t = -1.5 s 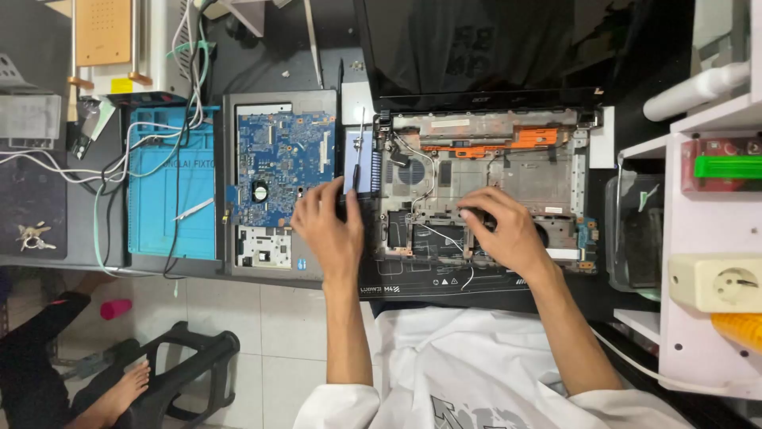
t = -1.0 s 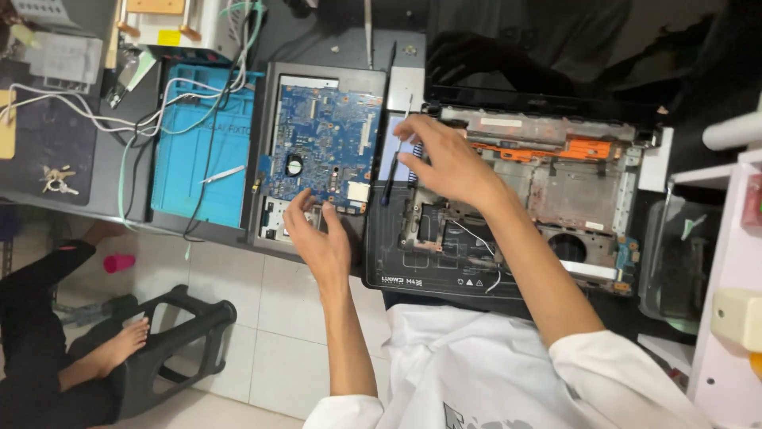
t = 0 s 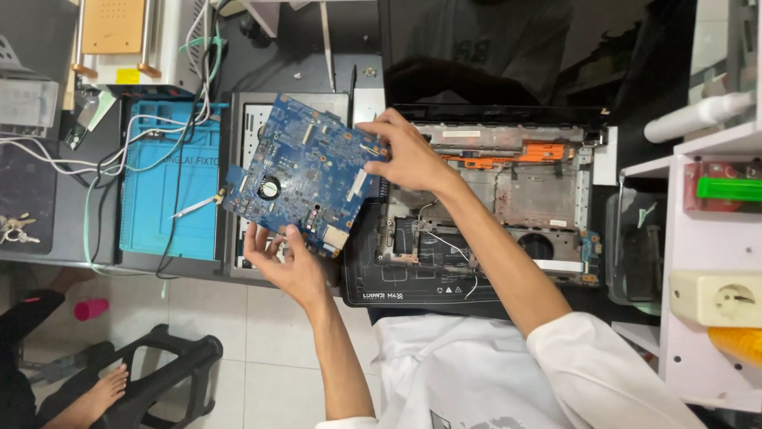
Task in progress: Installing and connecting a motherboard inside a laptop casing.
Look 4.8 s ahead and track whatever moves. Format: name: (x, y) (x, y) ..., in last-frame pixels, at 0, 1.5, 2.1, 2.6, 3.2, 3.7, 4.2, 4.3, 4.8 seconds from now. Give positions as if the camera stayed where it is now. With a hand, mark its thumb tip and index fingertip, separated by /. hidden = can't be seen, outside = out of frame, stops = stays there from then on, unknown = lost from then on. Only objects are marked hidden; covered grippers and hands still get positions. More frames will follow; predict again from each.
blue laptop motherboard: (305, 174) (461, 208) (455, 204) (457, 211) stops
left hand: (293, 229)/(254, 225) (397, 206)/(386, 176) (393, 205)/(379, 179) (397, 203)/(382, 180) (402, 165)/(394, 164) (412, 136)/(403, 136) (406, 135)/(402, 139) (411, 134)/(405, 138) (403, 136)/(398, 139)
right hand: (365, 172)/(359, 129) (514, 231)/(518, 226) (509, 229)/(518, 224) (509, 235)/(518, 235) (509, 236)/(518, 240) stops

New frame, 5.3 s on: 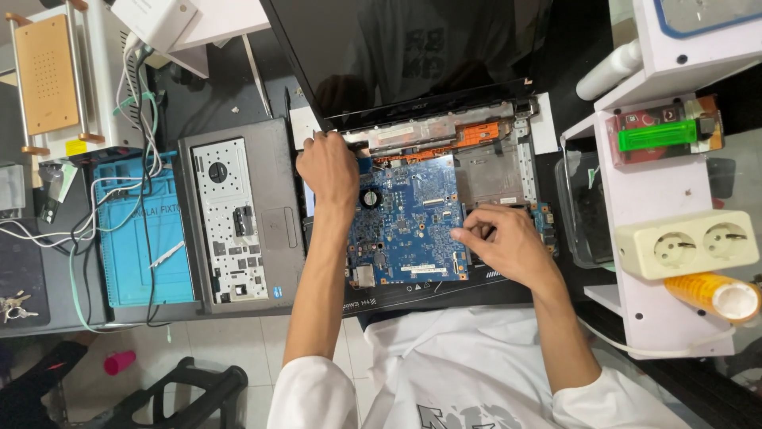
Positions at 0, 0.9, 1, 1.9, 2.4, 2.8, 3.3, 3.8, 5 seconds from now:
black display cable with connector: (356, 145) (359, 145) (358, 145) (353, 153) (354, 149) (348, 157) (351, 159) (345, 159) (339, 165)
left hand: (334, 150)/(334, 152) (342, 148)/(335, 148) (341, 148)/(335, 149) (352, 158)/(341, 158) (340, 151)/(335, 158) (336, 150)/(336, 157) (347, 153)/(344, 157) (336, 145)/(347, 153) (352, 231)/(333, 213)
right hand: (453, 233)/(466, 235) (452, 234)/(464, 237) (453, 234)/(464, 238) (455, 234)/(466, 236) (456, 235)/(467, 234) (459, 238)/(469, 242) (460, 239)/(470, 243) (459, 238)/(468, 240) (459, 222)/(467, 200)

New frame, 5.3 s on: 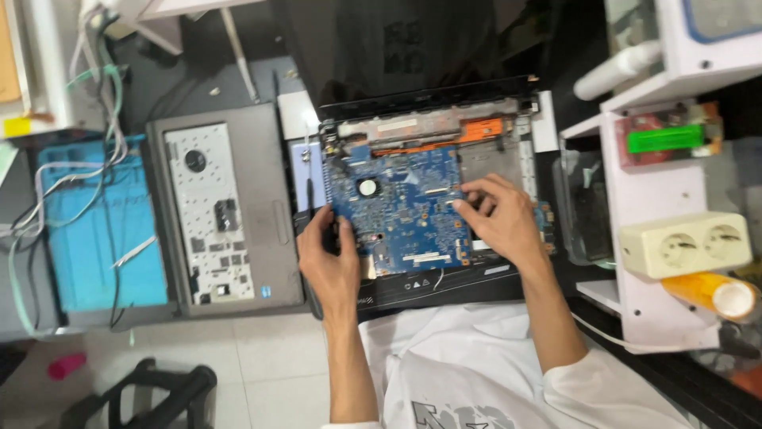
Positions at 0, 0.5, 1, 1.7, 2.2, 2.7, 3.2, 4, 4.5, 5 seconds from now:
left hand: (343, 222)/(325, 208) (339, 224)/(321, 209) (336, 216)/(317, 199) (344, 213)/(329, 198) (344, 214)/(332, 203) (339, 214)/(327, 202) (439, 272)/(447, 226) (444, 272)/(439, 236) (453, 268)/(449, 243) (451, 265)/(448, 243)
right hand: (459, 206)/(462, 189) (458, 206)/(462, 187) (454, 202)/(458, 192) (451, 193)/(457, 191) (454, 196)/(460, 194) (469, 217)/(475, 206) (476, 269)/(485, 247) (476, 254)/(475, 239) (467, 258)/(465, 244) (470, 258)/(466, 245)

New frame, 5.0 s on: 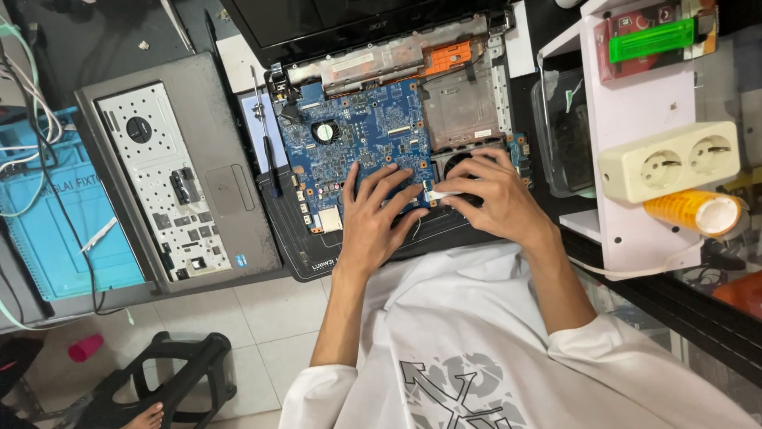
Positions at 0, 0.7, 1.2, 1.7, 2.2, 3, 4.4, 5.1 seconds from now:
left hand: (425, 214)/(419, 190) (424, 213)/(420, 193) (424, 214)/(420, 193) (425, 215)/(421, 194) (427, 215)/(422, 196) (425, 215)/(424, 200) (316, 206)/(297, 190) (316, 204)/(306, 186)
right hand: (445, 204)/(439, 191) (444, 203)/(438, 190) (443, 204)/(438, 192) (442, 204)/(438, 194) (441, 203)/(438, 186) (438, 203)/(438, 192) (417, 162)/(425, 116) (430, 155)/(429, 115)

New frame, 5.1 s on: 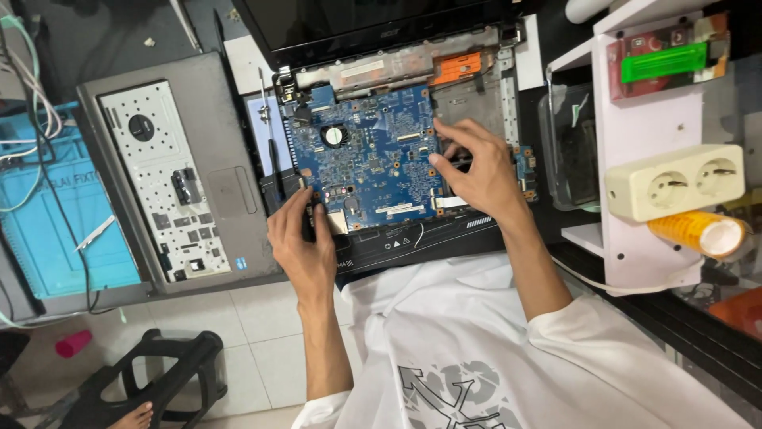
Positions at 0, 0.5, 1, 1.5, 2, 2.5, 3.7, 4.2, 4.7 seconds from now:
left hand: (319, 208)/(310, 190) (320, 204)/(303, 185) (313, 202)/(295, 185) (311, 201)/(291, 186) (311, 200)/(292, 186) (298, 201)/(287, 187) (370, 197)/(353, 166) (313, 167)/(309, 156) (290, 135)/(287, 121)
right hand: (434, 161)/(435, 122) (440, 166)/(433, 125) (436, 169)/(427, 129) (433, 170)/(426, 131) (432, 168)/(426, 127) (427, 166)/(423, 129) (372, 175)/(358, 145) (301, 133)/(310, 112) (314, 116)/(304, 105)

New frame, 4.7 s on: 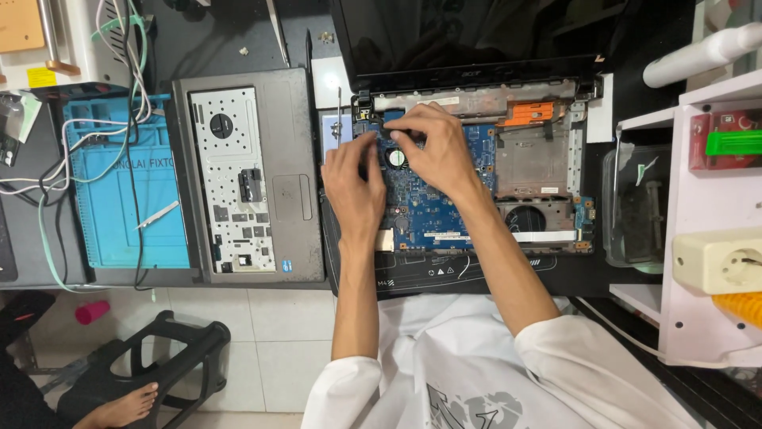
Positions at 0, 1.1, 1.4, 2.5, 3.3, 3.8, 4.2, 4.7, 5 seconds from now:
black display cable with connector: (373, 126) (387, 119) stops
left hand: (373, 149)/(372, 136) (378, 128)/(379, 113) (376, 127)/(381, 112) (374, 129)/(383, 125) (373, 125)/(381, 122) (374, 125)/(374, 105) (369, 128)/(376, 110) (378, 125)/(368, 99) (371, 126)/(378, 112)

